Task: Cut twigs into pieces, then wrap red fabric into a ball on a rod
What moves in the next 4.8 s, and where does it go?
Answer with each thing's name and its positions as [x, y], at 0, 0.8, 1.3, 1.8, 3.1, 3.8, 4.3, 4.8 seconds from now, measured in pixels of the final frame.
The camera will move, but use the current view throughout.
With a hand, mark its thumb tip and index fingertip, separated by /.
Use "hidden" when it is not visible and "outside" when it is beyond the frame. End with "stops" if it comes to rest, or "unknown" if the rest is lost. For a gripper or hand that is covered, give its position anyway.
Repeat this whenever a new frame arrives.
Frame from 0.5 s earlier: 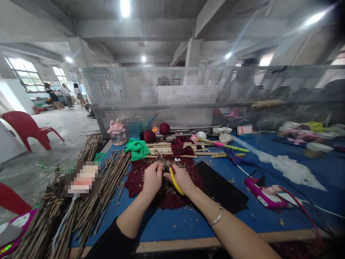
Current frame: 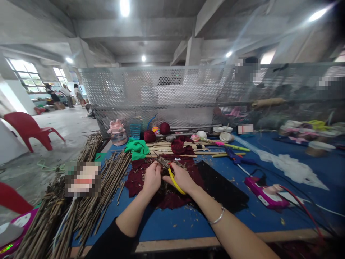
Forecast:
scissors with yellow and red handles: [170, 173] [171, 172] [173, 173] [173, 173] [173, 173] [200, 178] [220, 181] [220, 181]
left hand: [159, 164]/[163, 167] [161, 161]/[161, 166] [161, 165]/[163, 167] [160, 163]/[161, 168] [159, 163]/[160, 167] [145, 166]/[145, 163] [148, 160]/[148, 158] [141, 162]/[137, 160]
right hand: [164, 177]/[169, 169] [166, 173]/[173, 173] [167, 177]/[170, 172] [166, 175]/[173, 175] [166, 176]/[174, 179] unknown

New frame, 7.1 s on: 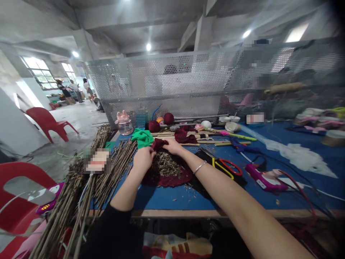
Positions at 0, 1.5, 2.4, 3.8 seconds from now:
dark red fabric sheet: [167, 169] [169, 168] [163, 167] [157, 164]
pile of cut twig pieces: [167, 165] [166, 165] [165, 163] [159, 158]
left hand: [155, 155]/[151, 154] [169, 145]/[168, 147] [154, 145]/[154, 144] [148, 144]/[147, 145]
right hand: [162, 147]/[160, 146] [185, 156]/[188, 151] [174, 137]/[175, 139] [179, 174]/[180, 168]

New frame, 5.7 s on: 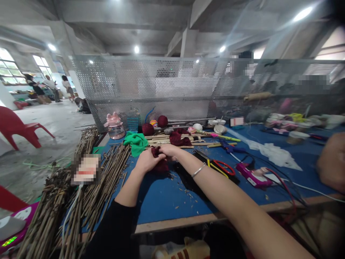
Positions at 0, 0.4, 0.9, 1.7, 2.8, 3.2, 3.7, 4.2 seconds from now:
dark red fabric sheet: [160, 162] [155, 154] [162, 164] [165, 166] [164, 166] [163, 162] [165, 165] [166, 165]
left hand: [163, 156]/[159, 154] [152, 150]/[150, 154] [159, 154]/[160, 159] [163, 154]/[163, 158] [159, 154]/[157, 157] [156, 151]/[155, 151] [166, 158]/[166, 154] [161, 159]/[165, 156]
right hand: [155, 153]/[157, 154] [164, 154]/[167, 149] [168, 153]/[166, 154] [161, 148]/[162, 152] [165, 161]/[164, 159] [172, 155]/[172, 156] [174, 153]/[174, 154] [176, 158]/[173, 151]

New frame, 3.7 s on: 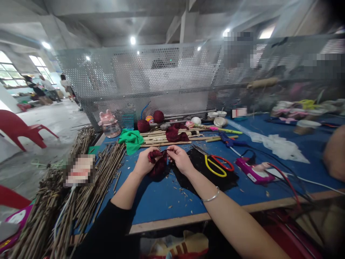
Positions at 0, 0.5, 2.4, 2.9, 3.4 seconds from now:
dark red fabric sheet: [158, 163] [159, 163] [164, 164] [167, 162] [166, 167]
left hand: [159, 156]/[159, 152] [154, 157]/[158, 154] [177, 169]/[179, 152] [161, 159]/[164, 152] [157, 160]/[160, 162]

